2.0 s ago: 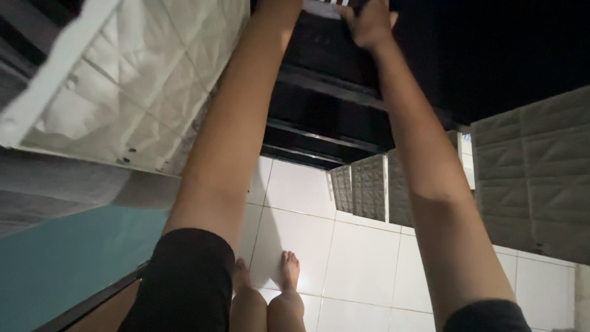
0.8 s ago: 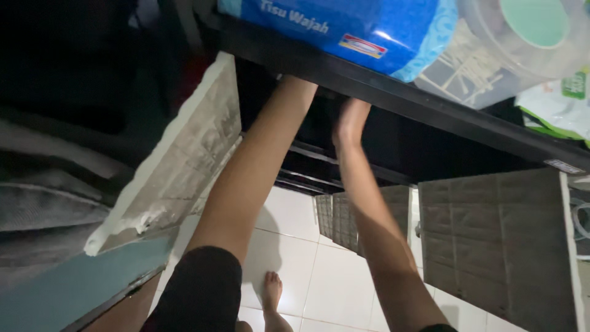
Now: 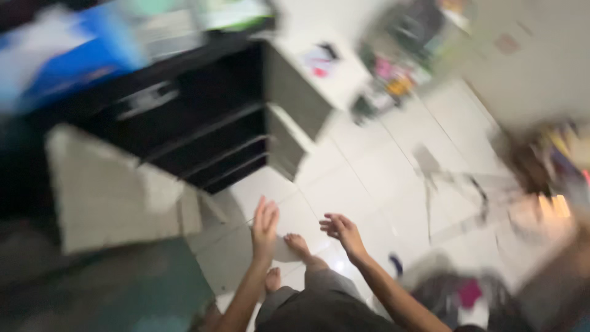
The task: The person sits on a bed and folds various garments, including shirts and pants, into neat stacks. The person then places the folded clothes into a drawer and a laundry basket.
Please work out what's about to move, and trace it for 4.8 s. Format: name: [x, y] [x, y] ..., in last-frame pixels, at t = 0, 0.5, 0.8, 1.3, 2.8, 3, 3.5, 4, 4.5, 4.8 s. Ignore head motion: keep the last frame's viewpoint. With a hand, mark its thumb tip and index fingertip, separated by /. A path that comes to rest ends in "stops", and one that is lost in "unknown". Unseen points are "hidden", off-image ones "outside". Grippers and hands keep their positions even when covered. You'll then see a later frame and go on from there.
left hand: [278, 211]/[264, 196] outside outside outside outside outside outside outside outside outside
right hand: [336, 218]/[327, 218] outside outside outside outside outside outside outside outside outside

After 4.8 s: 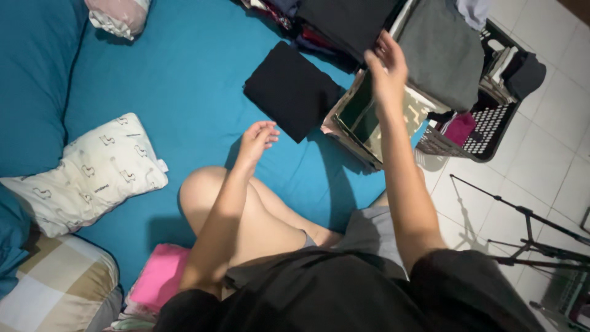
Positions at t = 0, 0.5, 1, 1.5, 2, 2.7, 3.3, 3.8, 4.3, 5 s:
charcoal gray folded garment: [343, 22] [343, 22] [343, 22] [343, 22] [343, 22] [217, 62] [196, 99] [187, 93] stops
red printed shirt: hidden hidden hidden hidden hidden outside [332, 4] [334, 4] [338, 1] outside
left hand: [268, 127]/[273, 125] [248, 114]/[253, 113] [264, 118]/[271, 117] [278, 132]/[281, 128] [260, 123]/[265, 122] [180, 58]/[213, 41] [176, 115]/[178, 108] [185, 113]/[164, 102] [201, 107]/[189, 92] [219, 95]/[219, 82]
right hand: [367, 59]/[386, 37] [305, 18]/outside [384, 99]/[398, 80] [374, 94]/[387, 65] [310, 15]/outside [245, 91]/[236, 69] [343, 6]/[351, 1] [349, 6]/[360, 7] [303, 29]/outside outside

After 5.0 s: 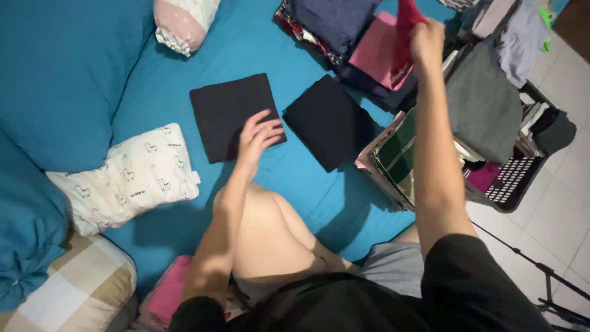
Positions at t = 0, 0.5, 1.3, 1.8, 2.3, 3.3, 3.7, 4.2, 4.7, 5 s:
red printed shirt: [407, 32] [301, 99] [296, 95] hidden hidden hidden hidden hidden hidden hidden
pink folded shirt: [378, 51] [378, 51] [387, 33] [301, 97] [286, 87] [247, 36] stops
black folded garment: [329, 122] [329, 122] [329, 122] [329, 122] [329, 122] [326, 118] [326, 109] [293, 43] outside outside
indigo folded shirt: hidden hidden [353, 39] [353, 39] [353, 39] [353, 39] [353, 39] [353, 39] [353, 39] [367, 37]
left hand: [267, 123]/[267, 110] [264, 98]/[287, 89] [281, 95]/[295, 89] [264, 87]/[289, 79] [255, 83]/[273, 76] [230, 91]/[235, 83] stops
right hand: [414, 30]/[408, 33] [373, 59]/[379, 69] [390, 25]/[400, 13] [309, 88]/[312, 72] [299, 76]/[293, 77] [333, 117]/[340, 102] [330, 108]/[331, 89] unknown

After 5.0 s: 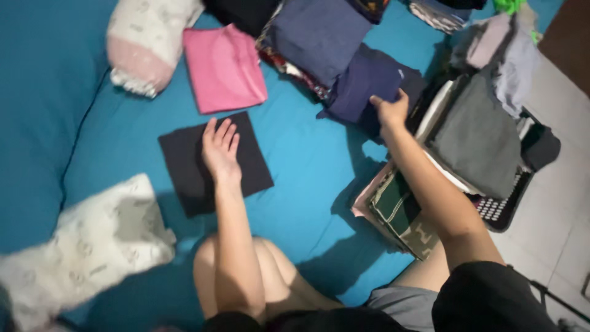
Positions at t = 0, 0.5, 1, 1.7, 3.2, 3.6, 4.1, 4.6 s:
charcoal gray folded garment: [216, 163] [216, 163] [216, 163] [206, 166] [237, 176] [244, 173] [266, 164] [265, 164]
indigo folded shirt: [367, 88] [219, 69] [211, 70] [226, 85] stops
small white patterned pillow: [90, 244] [90, 244] [90, 244] [90, 244] [63, 274] [61, 283] stops
left hand: [208, 130]/[215, 119] [193, 136]/[202, 123] [196, 134]/[205, 122] [239, 156]/[215, 148] [144, 192]/[127, 180] [161, 195]/[144, 186] [234, 181]/[214, 155] [218, 176]/[209, 180]
right hand: [373, 97]/[397, 88] [307, 28]/[319, 15] [243, 59]/[247, 57] [229, 168]/[241, 147] [243, 171]/[249, 158] [210, 168]/[226, 157] [309, 142]/[322, 134] [246, 163]/[256, 134]

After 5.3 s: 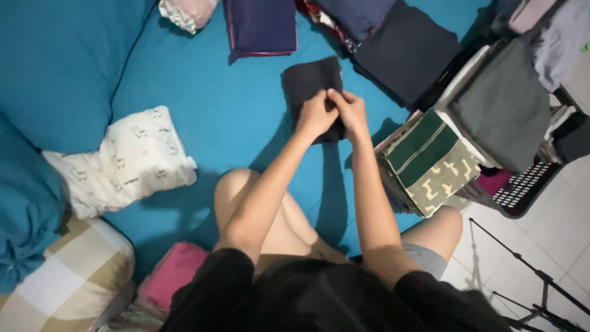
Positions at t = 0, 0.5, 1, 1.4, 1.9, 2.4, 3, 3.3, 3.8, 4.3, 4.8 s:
charcoal gray folded garment: [313, 97] [315, 98] [286, 96] [272, 105] [153, 104] [161, 103] stops
dark slate folded pants: [407, 53] [407, 53] [407, 53] [407, 53] [407, 53] [407, 53] [408, 49] [380, 51] [259, 117] [286, 106] [288, 114]
left hand: [333, 103]/[325, 98] [327, 103]/[317, 74] [273, 95]/[270, 88] [261, 108]/[243, 96] [136, 99]/[113, 97] [167, 113]/[123, 109] [231, 151]/[214, 134] [256, 124]/[257, 109] [233, 117]/[224, 111] [277, 107]/[288, 108] [218, 115]/[213, 115]
right hand: [333, 92]/[330, 93] [327, 92]/[345, 91] [268, 129]/[271, 105] [319, 123]/[319, 117] [393, 92]/[407, 50] [406, 94]/[420, 63] [426, 48]/[441, 46] [385, 40]/[406, 21] [282, 120]/[290, 98] [281, 100]/[287, 103] [355, 94]/[355, 90]

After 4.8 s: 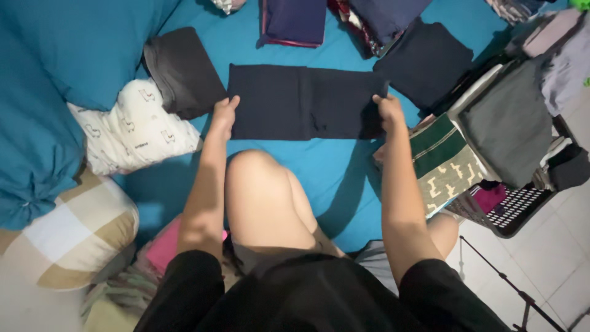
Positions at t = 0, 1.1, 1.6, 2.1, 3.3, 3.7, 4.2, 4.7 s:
charcoal gray folded garment: [185, 73] [185, 73] [185, 73] [185, 73] [185, 73] [185, 73] [212, 77] [239, 81]
dark slate folded pants: [307, 102] [314, 95] [323, 102] [320, 100] [355, 97] [352, 88] [194, 88] [158, 109]
left hand: [238, 94]/[233, 95] [250, 94]/[237, 95] [274, 99]/[265, 108] [290, 85]/[281, 61] [360, 111]/[361, 83] [364, 89]/[351, 84] [185, 105]/[196, 100] [143, 130]/[151, 121]
right hand: [374, 91]/[374, 88] [350, 85]/[366, 82] [375, 97]/[387, 98] [316, 91]/[330, 70] [379, 95]/[382, 96] [352, 85]/[371, 84] [252, 70]/[251, 67] [258, 88]/[263, 85]

